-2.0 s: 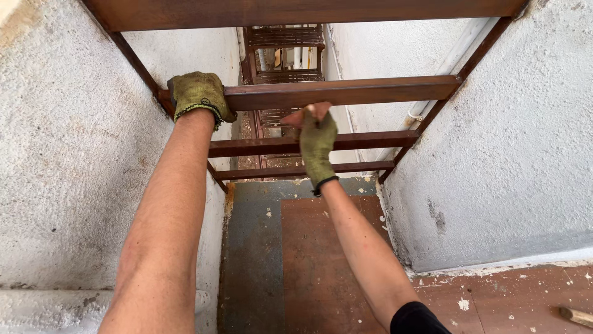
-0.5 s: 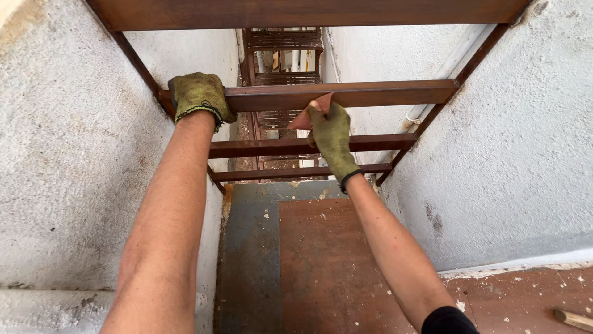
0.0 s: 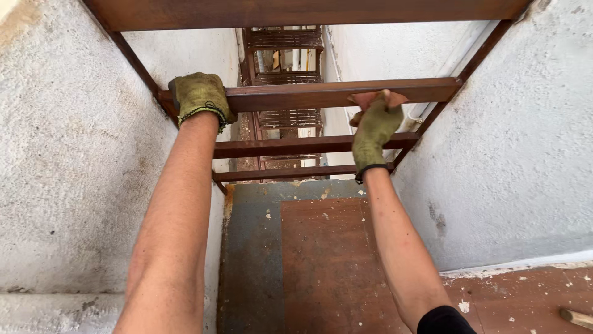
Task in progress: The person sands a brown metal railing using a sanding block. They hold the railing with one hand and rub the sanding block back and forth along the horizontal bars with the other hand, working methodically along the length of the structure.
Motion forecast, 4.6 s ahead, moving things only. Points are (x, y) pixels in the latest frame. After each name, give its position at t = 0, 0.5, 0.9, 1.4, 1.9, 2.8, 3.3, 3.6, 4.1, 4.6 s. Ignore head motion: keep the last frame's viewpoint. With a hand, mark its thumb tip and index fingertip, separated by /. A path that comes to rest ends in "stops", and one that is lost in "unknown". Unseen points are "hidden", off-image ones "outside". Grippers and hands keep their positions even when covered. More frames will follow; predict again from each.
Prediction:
reddish-brown folded sandpaper: (376, 99) (412, 99) (314, 112) (401, 101) (387, 93) (435, 99) (434, 92) (404, 113) (327, 136) (331, 136)
left hand: (231, 121)/(206, 105) (229, 122)/(206, 100) (230, 123)/(205, 102) (229, 123)/(205, 100) (227, 121)/(203, 100) (229, 122)/(203, 102) (230, 121)/(202, 101) (230, 123)/(201, 101) (231, 120)/(204, 99) (280, 124)/(259, 93)
right hand: (381, 92)/(370, 96) (422, 88)/(411, 93) (315, 100)/(309, 112) (410, 91)/(403, 93) (398, 85)/(383, 88) (441, 88)/(428, 97) (432, 84)/(432, 98) (401, 111)/(401, 117) (332, 145)/(330, 131) (339, 146)/(332, 128)

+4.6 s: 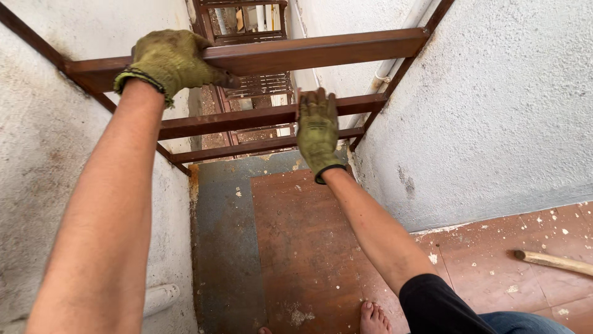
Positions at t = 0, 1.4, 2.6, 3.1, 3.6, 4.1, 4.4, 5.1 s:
reddish-brown folded sandpaper: (300, 102) (309, 90) (261, 111) (288, 103) (334, 97) (296, 98) (337, 100) (267, 106)
right hand: (309, 113)/(300, 93) (316, 103)/(312, 88) (276, 119)/(262, 97) (291, 116)/(287, 95) (331, 109)/(338, 90) (294, 108)/(298, 91) (331, 107)/(335, 88) (266, 110)/(267, 90)

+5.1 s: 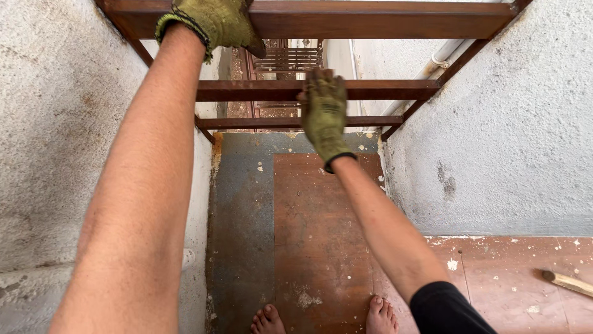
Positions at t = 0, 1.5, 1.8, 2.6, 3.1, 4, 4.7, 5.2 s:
reddish-brown folded sandpaper: (307, 86) (388, 90) (327, 88) (265, 92) (342, 87) (338, 81) (369, 89) (337, 91)
left hand: (261, 56)/(247, 12) (256, 55)/(245, 12) (259, 54)/(243, 15) (259, 58)/(242, 17) (258, 60)/(243, 21) (258, 61)/(244, 22) (257, 57)/(239, 24) (255, 60)/(246, 22)
right hand: (305, 91)/(308, 69) (388, 102)/(383, 78) (337, 101)/(326, 80) (299, 106)/(267, 79) (356, 112)/(341, 75) (339, 94)/(335, 73) (364, 99)/(371, 80) (334, 104)/(337, 82)

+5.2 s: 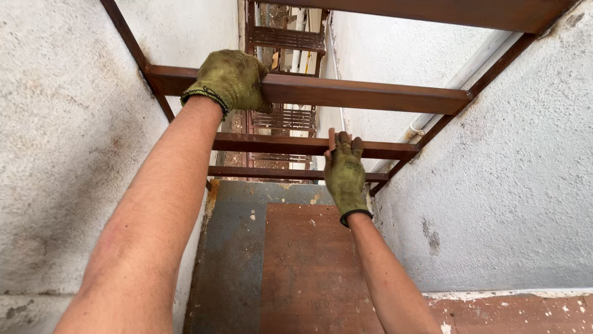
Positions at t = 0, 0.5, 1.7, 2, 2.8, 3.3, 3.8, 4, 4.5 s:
reddish-brown folded sandpaper: (333, 140) (323, 135) (322, 141) (324, 144) (315, 143) (305, 141) (379, 145) (403, 142) (399, 146)
left hand: (265, 114)/(259, 83) (266, 106)/(264, 85) (266, 114)/(255, 91) (267, 114)/(259, 89) (271, 113)/(259, 91) (265, 113)/(259, 90) (274, 117)/(259, 95) (274, 118)/(259, 92) (277, 115)/(263, 88)
right hand: (330, 151)/(333, 133) (320, 147)/(328, 127) (320, 155)/(327, 133) (325, 153)/(328, 134) (321, 154)/(311, 131) (311, 152)/(310, 129) (377, 157)/(381, 134) (401, 152)/(409, 135) (398, 152)/(407, 139)

